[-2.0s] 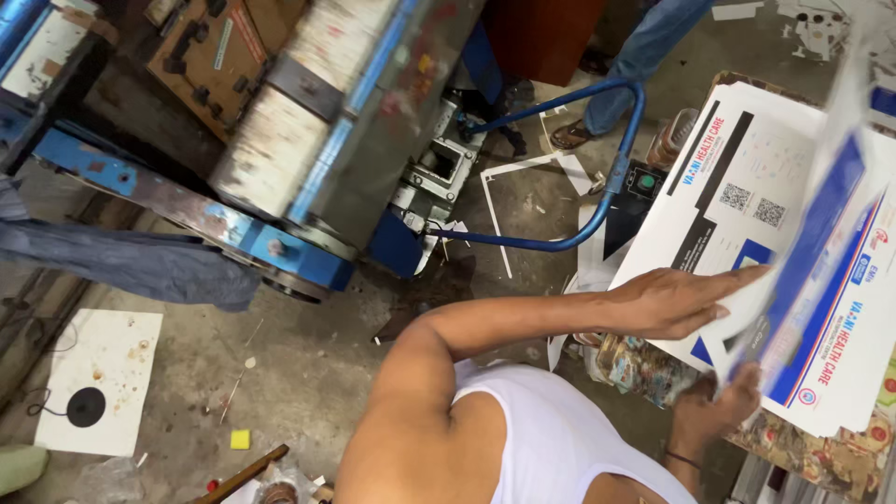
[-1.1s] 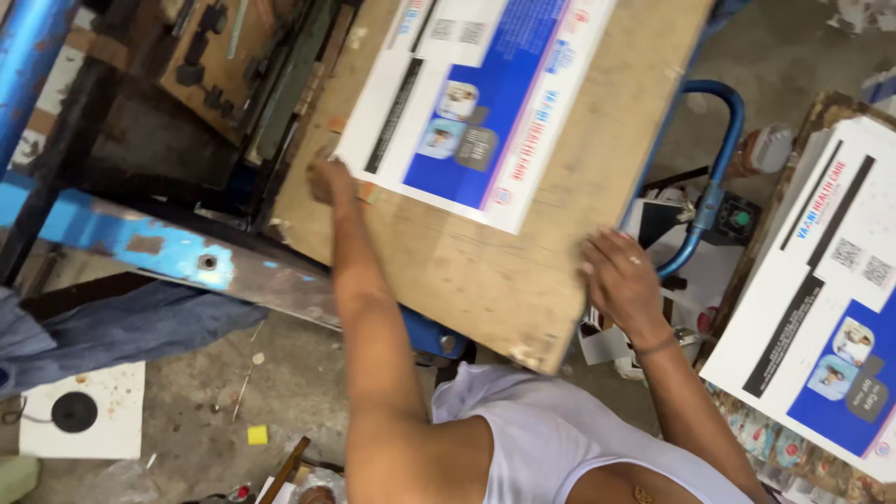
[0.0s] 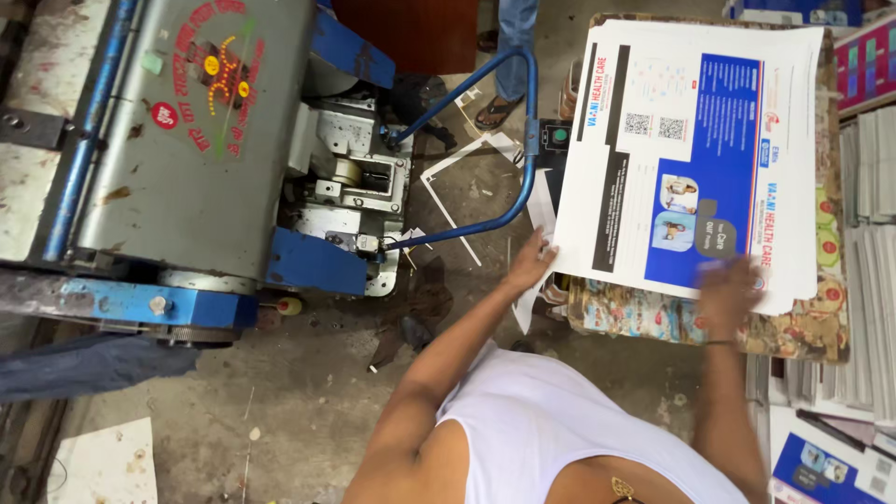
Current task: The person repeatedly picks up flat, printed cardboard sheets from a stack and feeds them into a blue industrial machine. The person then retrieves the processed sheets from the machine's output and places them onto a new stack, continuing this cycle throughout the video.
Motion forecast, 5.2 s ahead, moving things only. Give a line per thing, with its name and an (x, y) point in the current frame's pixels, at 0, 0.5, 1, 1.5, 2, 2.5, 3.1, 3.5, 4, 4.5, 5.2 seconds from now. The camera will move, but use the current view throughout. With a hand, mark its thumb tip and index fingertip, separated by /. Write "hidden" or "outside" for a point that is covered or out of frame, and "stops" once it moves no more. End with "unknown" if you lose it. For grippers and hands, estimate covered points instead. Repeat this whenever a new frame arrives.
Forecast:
printed cardboard sheet: (686, 161) (640, 139) (376, 49) (248, 66) (248, 66) (248, 66) (248, 66) hidden hidden hidden hidden
printed cardboard sheet: hidden (688, 170) (688, 170) (688, 170) (688, 170) (686, 157) (625, 134) (380, 59) (224, 76) hidden hidden
printed cardboard sheet: hidden hidden hidden hidden hidden hidden (682, 167) (682, 167) (682, 167) (682, 167) (689, 142)
left hand: (557, 250)/(541, 226) (554, 211)/(562, 153) (262, 157)/(266, 143) (160, 176)/(161, 186) (189, 246)/(176, 229) (577, 250)/(543, 217) (453, 179)/(457, 148) (259, 159)/(265, 159) (135, 178)/(130, 174) (176, 229)/(176, 214) (597, 219)/(587, 181)
right hand: (706, 254)/(736, 237) (623, 267)/(650, 246) (417, 171)/(399, 142) (401, 164)/(401, 161) (494, 296)/(478, 282) (627, 272)/(663, 236) (594, 253)/(621, 219) (413, 175)/(391, 147) (393, 160)/(395, 159) (489, 284)/(476, 266) (602, 267)/(626, 237)

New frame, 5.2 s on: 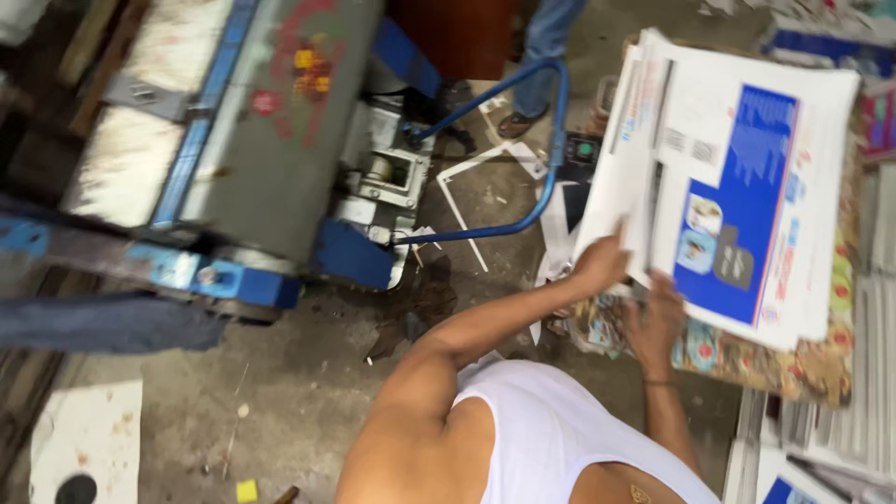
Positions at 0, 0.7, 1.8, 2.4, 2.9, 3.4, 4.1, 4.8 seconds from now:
printed cardboard sheet: (728, 189) (432, 57) hidden hidden (259, 69) hidden hidden hidden
printed cardboard sheet: hidden (719, 213) (719, 213) (715, 201) (675, 140) (382, 74) hidden hidden
printed cardboard sheet: hidden hidden hidden hidden (703, 242) (703, 242) (692, 166) (697, 176)
left hand: (633, 256)/(627, 217) (301, 150)/(306, 140) (299, 203)/(304, 187) (609, 268)/(592, 229) (476, 175)/(495, 158) (250, 140)/(251, 133) (226, 167)/(214, 145) (590, 249)/(579, 225)
right hand: (629, 305)/(658, 279) (459, 176)/(442, 153) (571, 309)/(565, 299) (616, 314)/(640, 285) (619, 274)/(641, 251) (398, 144)/(385, 126) (630, 166)/(661, 145) (633, 283)/(659, 255)

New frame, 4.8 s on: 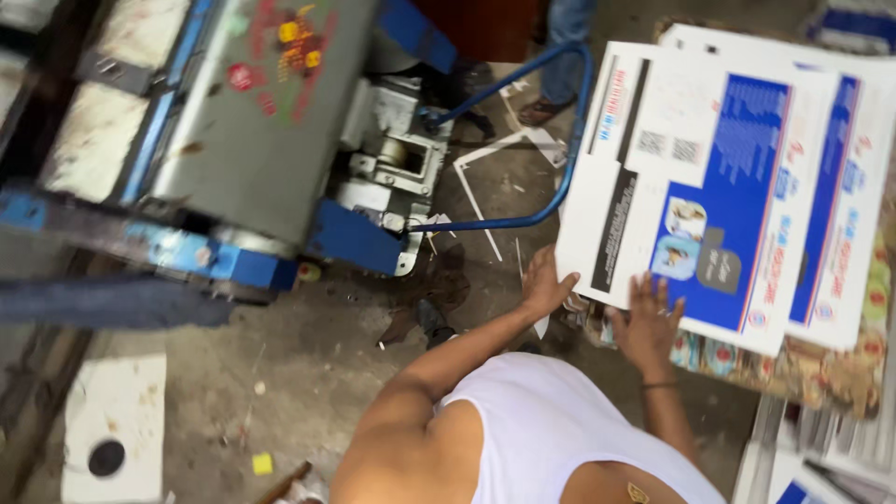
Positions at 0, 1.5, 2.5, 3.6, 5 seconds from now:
printed cardboard sheet: (693, 193) (701, 161) (728, 186) (316, 31) hidden
printed cardboard sheet: hidden hidden hidden (530, 89) (701, 194)
stack of printed cardboard sheets: (756, 189) (704, 176) (744, 197) stops
left hand: (573, 269)/(563, 242) (584, 251)/(568, 224) (639, 247)/(640, 194) (229, 125)/(231, 122) (611, 246)/(610, 209)
right hand: (621, 308)/(650, 278) (809, 272)/(800, 288) (644, 300)/(671, 271) (413, 154)/(397, 139) (629, 314)/(659, 283)

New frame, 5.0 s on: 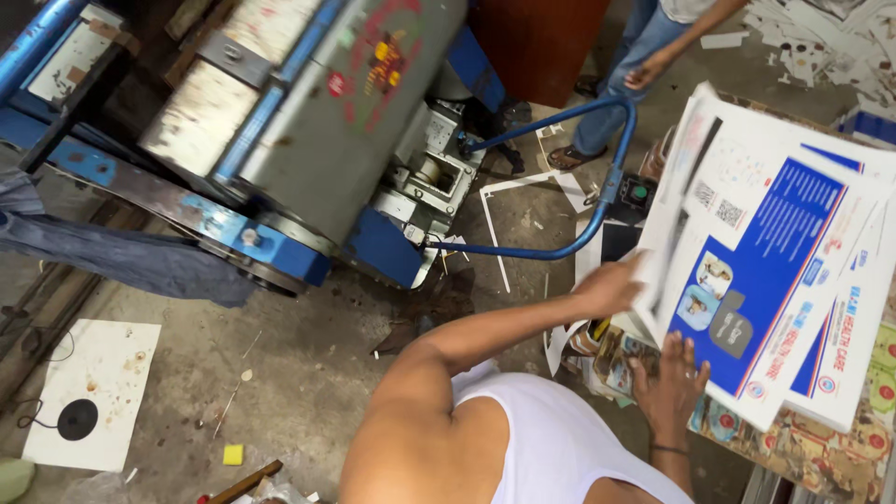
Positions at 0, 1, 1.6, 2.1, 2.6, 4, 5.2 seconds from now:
printed cardboard sheet: (749, 252) (405, 27) hidden hidden hidden hidden hidden
printed cardboard sheet: (833, 343) (833, 343) (833, 343) (764, 246) (761, 246) hidden (316, 47)
printed cardboard sheet: hidden hidden hidden hidden (738, 240) (747, 206) (713, 205)
left hand: (640, 287)/(645, 250) (293, 99)/(293, 95) (170, 146)/(166, 137) (592, 268)/(590, 248) (697, 290)/(729, 241) (151, 154)/(146, 142) (628, 223)/(650, 180)
right hand: (642, 357)/(677, 333) (433, 125)/(428, 106) (503, 273)/(498, 260) (750, 330)/(802, 326) (683, 356)/(722, 343) (693, 206)/(732, 193) (682, 320)/(706, 306)

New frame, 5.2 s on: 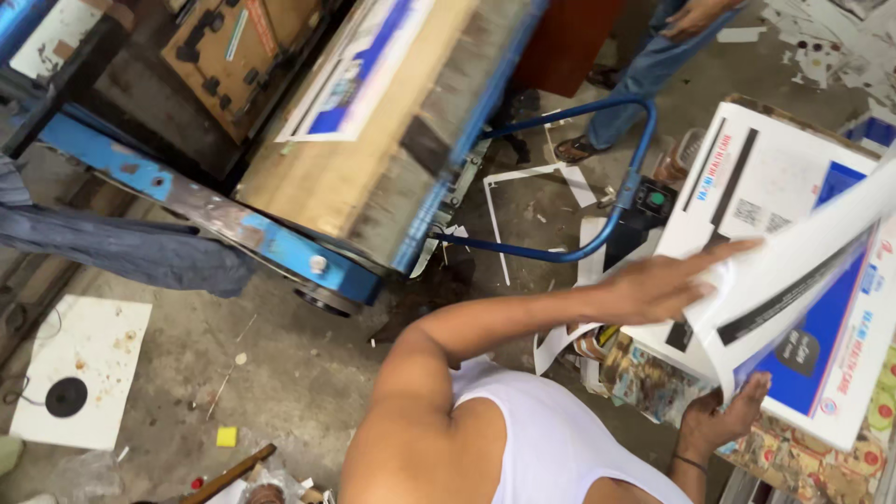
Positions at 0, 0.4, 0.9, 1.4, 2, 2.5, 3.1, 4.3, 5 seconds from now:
printed cardboard sheet: (791, 266) (565, 71) (420, 21) (420, 21) (420, 21) (420, 21) hidden hidden hidden
printed cardboard sheet: (763, 238) (763, 238) (763, 238) (763, 238) (822, 293) (761, 196) (478, 58) hidden (401, 49)
printed cardboard sheet: hidden hidden hidden hidden hidden (805, 289) (805, 289) (804, 283) (770, 202)
left hand: (703, 288)/(735, 244) (416, 125)/(420, 114) (295, 82)/(294, 76) (304, 173)/(303, 159) (678, 327)/(660, 285) (635, 225)/(657, 187) (349, 103)/(347, 95) (655, 312)/(655, 284) (608, 201)/(633, 182)
right hand: (737, 380)/(762, 365) (576, 205)/(569, 177) (568, 189)/(559, 184) (560, 324)/(559, 320) (702, 373)/(742, 352) (704, 332)/(739, 320) (518, 162)/(514, 142) (816, 383)/(871, 387) (705, 315)/(743, 306)

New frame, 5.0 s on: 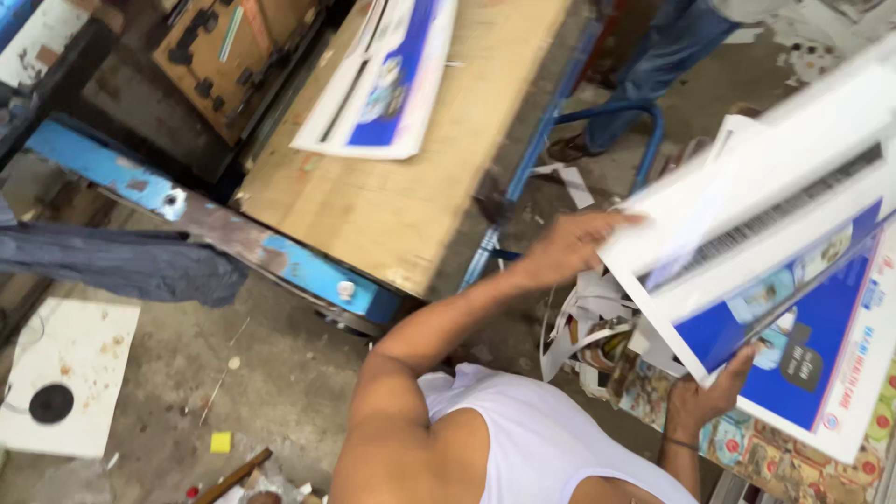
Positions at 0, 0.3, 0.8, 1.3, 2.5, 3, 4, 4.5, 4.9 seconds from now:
printed cardboard sheet: (770, 224) (574, 85) (420, 54) (420, 54) (420, 54) hidden hidden hidden hidden
printed cardboard sheet: (819, 343) (819, 343) (819, 343) (833, 274) (750, 171) (469, 45) hidden hidden (438, 50)
printed cardboard sheet: hidden hidden hidden hidden (786, 294) (786, 294) (786, 294) (814, 286) (775, 217)
left hand: (605, 234)/(632, 216) (404, 128)/(409, 120) (279, 96)/(282, 91) (266, 194)/(259, 173) (573, 191)/(586, 171) (338, 106)/(335, 97) (548, 273)/(568, 253) (734, 363)/(741, 314) (617, 219)/(639, 202)
right hand: (705, 350)/(745, 342) (572, 218)/(564, 181) (642, 191)/(650, 182) (689, 277)/(715, 260) (692, 323)/(727, 310) (520, 167)/(518, 149) (805, 368)/(818, 358) (706, 395)/(744, 375) (711, 342)/(749, 329)

